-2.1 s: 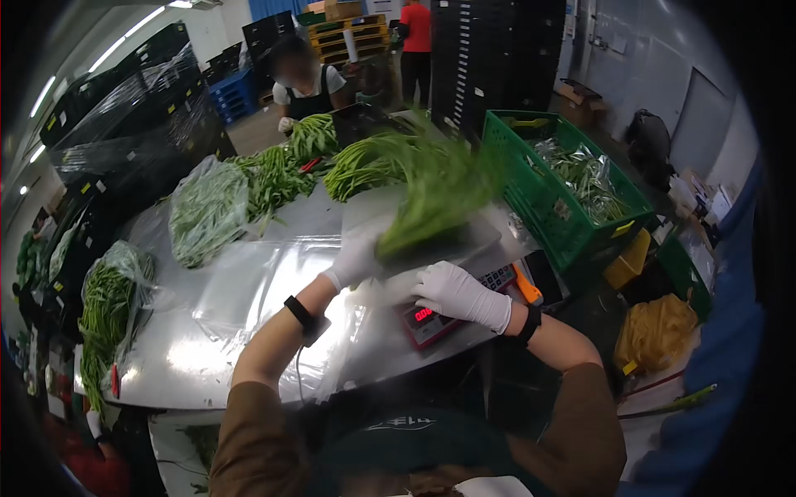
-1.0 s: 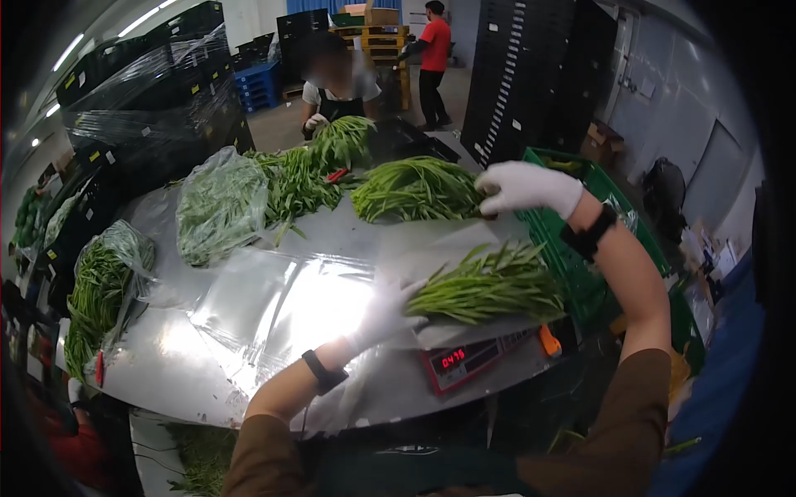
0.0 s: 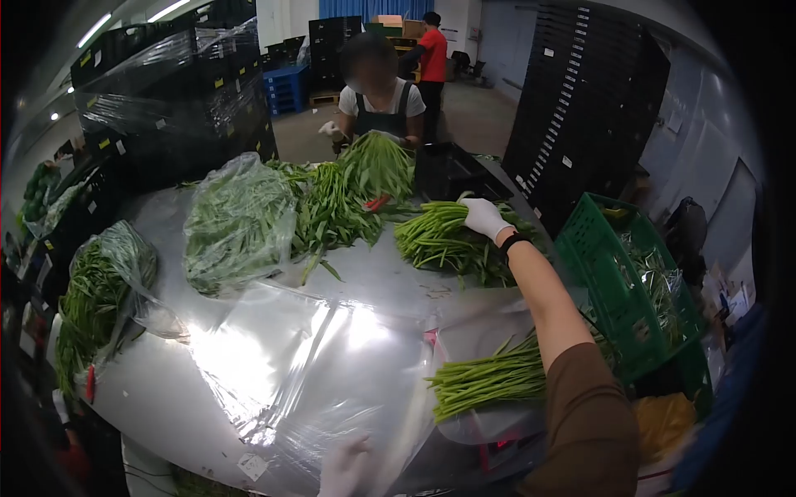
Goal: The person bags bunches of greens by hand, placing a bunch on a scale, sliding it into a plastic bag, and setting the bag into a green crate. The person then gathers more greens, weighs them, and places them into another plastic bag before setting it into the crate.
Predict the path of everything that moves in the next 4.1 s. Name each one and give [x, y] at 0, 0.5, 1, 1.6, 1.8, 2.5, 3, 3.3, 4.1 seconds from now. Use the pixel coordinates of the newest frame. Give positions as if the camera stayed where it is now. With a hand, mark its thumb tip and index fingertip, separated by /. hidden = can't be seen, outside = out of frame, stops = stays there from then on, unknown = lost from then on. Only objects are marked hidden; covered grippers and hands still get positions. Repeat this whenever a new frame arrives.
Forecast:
bunch of leafy greens: [479, 226] [551, 183] [651, 246] [670, 362] [682, 303] [731, 318] [549, 349] [565, 374] [565, 374]
single leafy stalk: hidden hidden hidden hidden hidden [579, 313] [306, 287] [314, 259] [631, 358]
left hand: [366, 455]/[365, 440] [373, 455]/[377, 445] [392, 465]/[391, 449] [515, 370]/[511, 344] [517, 352]/[514, 315] [528, 291]/[526, 290] [276, 337]/[281, 329] [309, 320]/[330, 304] [586, 395]/[574, 380]
right hand: [466, 213]/[459, 204] [543, 149]/[535, 139] [670, 177]/[659, 169] [750, 269]/[740, 253] unknown

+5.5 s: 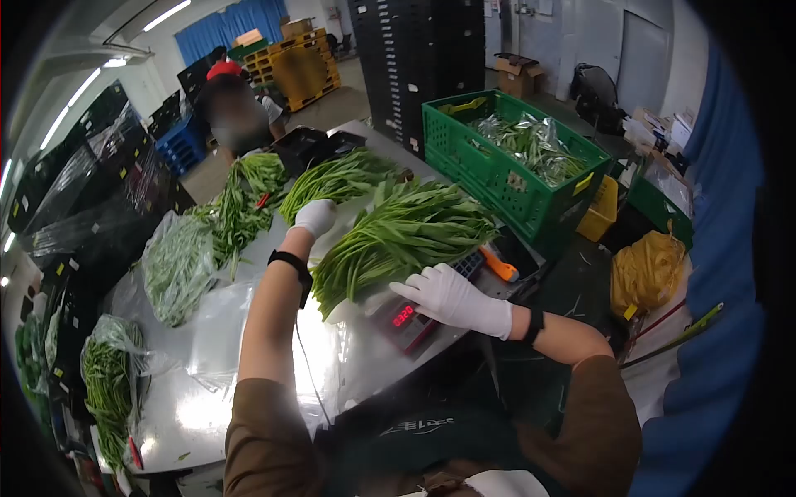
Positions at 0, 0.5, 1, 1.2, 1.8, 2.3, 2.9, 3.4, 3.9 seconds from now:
bunch of leafy greens: [398, 236] [405, 233] [422, 252] [424, 252] [420, 237] [429, 256] stops
translucent plastic wrapping sheet: [367, 248] [363, 237] [388, 240] [390, 246] [400, 244] [389, 253] stops
left hand: [338, 216]/[334, 210] [344, 221]/[349, 221] [375, 315]/[370, 256] [370, 309]/[371, 264] [362, 305]/[376, 286] [356, 309]/[366, 287] stops
right hand: [422, 309]/[403, 288] [377, 270]/[378, 268] [397, 312]/[387, 304] [403, 322]/[391, 314] [414, 285]/[362, 245] [505, 233]/[501, 227] [505, 248]/[494, 238] [500, 246]/[495, 242] [510, 226]/[509, 224]

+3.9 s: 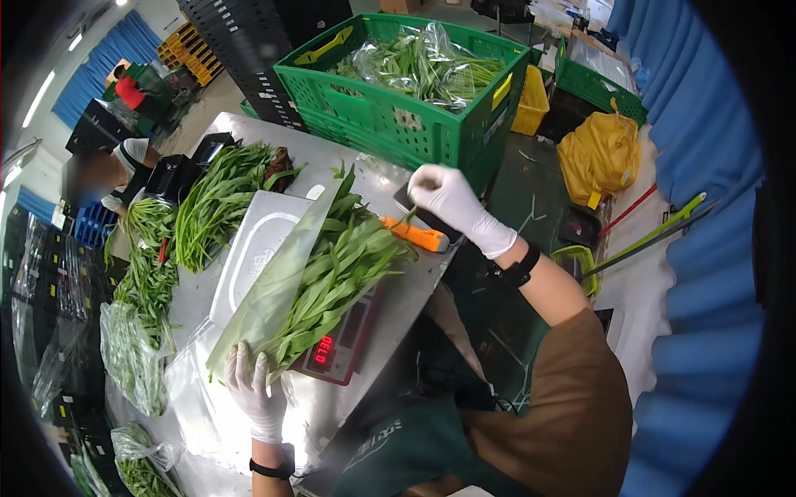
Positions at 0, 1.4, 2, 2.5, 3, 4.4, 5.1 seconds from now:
bunch of leafy greens: [313, 280] [261, 338] [251, 349] [262, 343] [338, 435] [296, 443] [121, 478]
translucent plastic wrapping sheet: [276, 280] [262, 309] [232, 365] [254, 343] [331, 443] [296, 461] outside
clear plastic bag: hidden [222, 425] [222, 425] [239, 418] [249, 420] [239, 472] outside
left hand: [270, 369]/[261, 353] [268, 375]/[255, 361] [257, 373]/[246, 360] [272, 419]/[274, 416] [275, 432]/[270, 427] [294, 468]/[237, 437] [130, 494]/[94, 446]
right hand: [411, 195]/[409, 192] [288, 206]/[291, 194] [312, 335]/[229, 303] [302, 348]/[249, 302] [366, 447]/[323, 402] [313, 441]/[268, 413] [108, 421]/[111, 414]

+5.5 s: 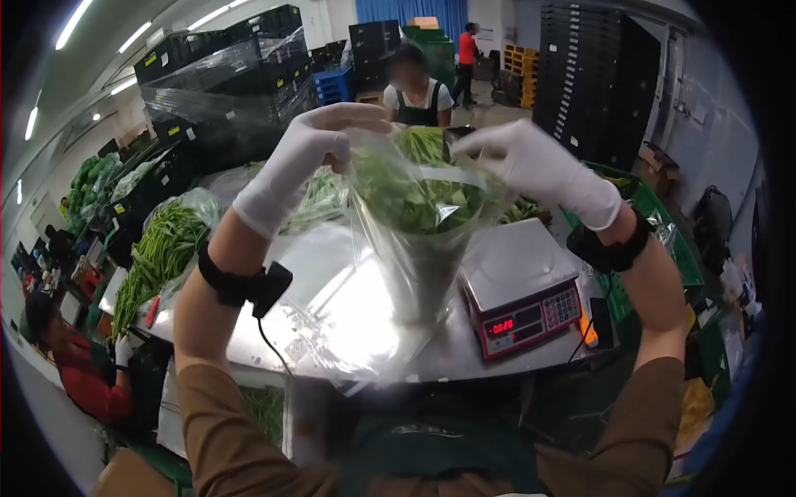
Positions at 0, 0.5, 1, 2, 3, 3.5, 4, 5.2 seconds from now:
bunch of leafy greens: [417, 217] [426, 219] [420, 233] [437, 262] [549, 108] [525, 286] stops
translucent plastic wrapping sheet: [417, 273] [422, 275] [417, 291] [556, 229] stops
clear plastic bag: [417, 248] [426, 237] [420, 245] [442, 256] [553, 122] [527, 300] stops
left hand: [343, 155]/[377, 115] [420, 264]/[389, 204] [421, 263]/[379, 209] [395, 270]/[398, 257] outside [447, 353]/[451, 337] [468, 383]/[470, 379] [440, 369]/[450, 368]
right hand: [482, 161]/[457, 148] [499, 165]/[476, 139] [499, 215]/[480, 201] [520, 305]/[512, 281] [646, 2]/[637, 2] [586, 365]/[586, 361] [492, 384]/[491, 381] [592, 390]/[592, 389]

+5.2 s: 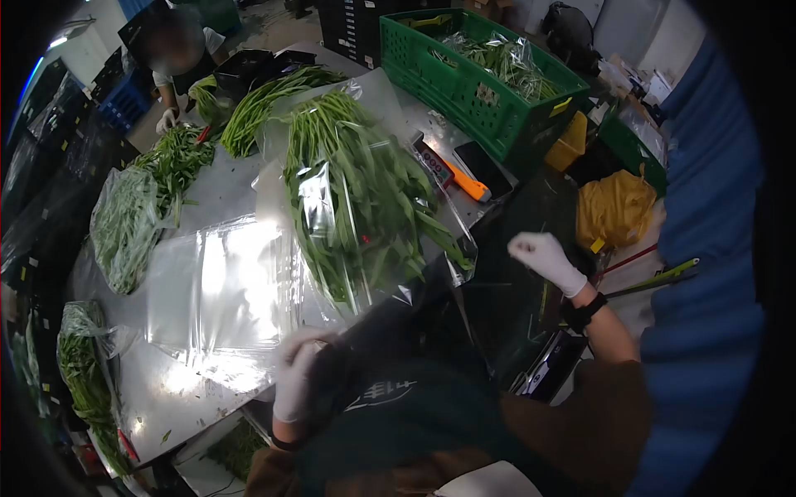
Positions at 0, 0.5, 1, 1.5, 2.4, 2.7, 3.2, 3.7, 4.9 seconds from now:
bunch of leafy greens: [354, 199] [357, 192] [349, 189] [348, 157] outside [469, 26] [489, 58] stops
translucent plastic wrapping sheet: [373, 97] [373, 97] [373, 97] [373, 97] [340, 149] [338, 146] [357, 146] [334, 162] [334, 167]
clear plastic bag: [361, 205] [359, 197] [349, 194] [349, 158] outside [469, 27] [490, 58] stops
left hand: [315, 346]/[326, 336] [334, 314]/[332, 313] [323, 286]/[299, 278] [339, 248]/[349, 222] [362, 212]/[353, 177] [342, 208]/[338, 190] [329, 203]/[328, 187] [287, 240]/[279, 216] [273, 276]/[276, 264]
right hand: [513, 251]/[513, 249] [473, 263]/[479, 254] [439, 231]/[438, 232] [425, 152]/[409, 105] outside [486, 17]/[503, 10] [454, 31]/[452, 32] [253, 99]/[224, 84] [246, 87]/[238, 82]

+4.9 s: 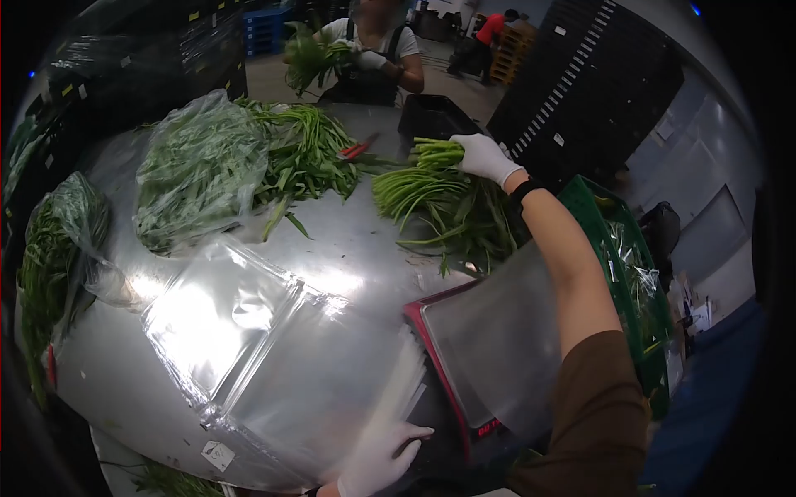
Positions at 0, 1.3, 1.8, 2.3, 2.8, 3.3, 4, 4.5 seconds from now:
bunch of leafy greens: [473, 180] [722, 213] [642, 276] [542, 327] [615, 422] [547, 333] [535, 302] [541, 336]
small green sprig: hidden [529, 354] [279, 442] [298, 439] [640, 371] hidden hidden hidden
left hand: [419, 444]/[429, 434] [545, 333]/[529, 304] [286, 468]/[310, 449] [333, 482]/[334, 441] [623, 417]/[613, 392] [505, 347]/[502, 305] [484, 359]/[503, 307] [487, 375]/[517, 319]

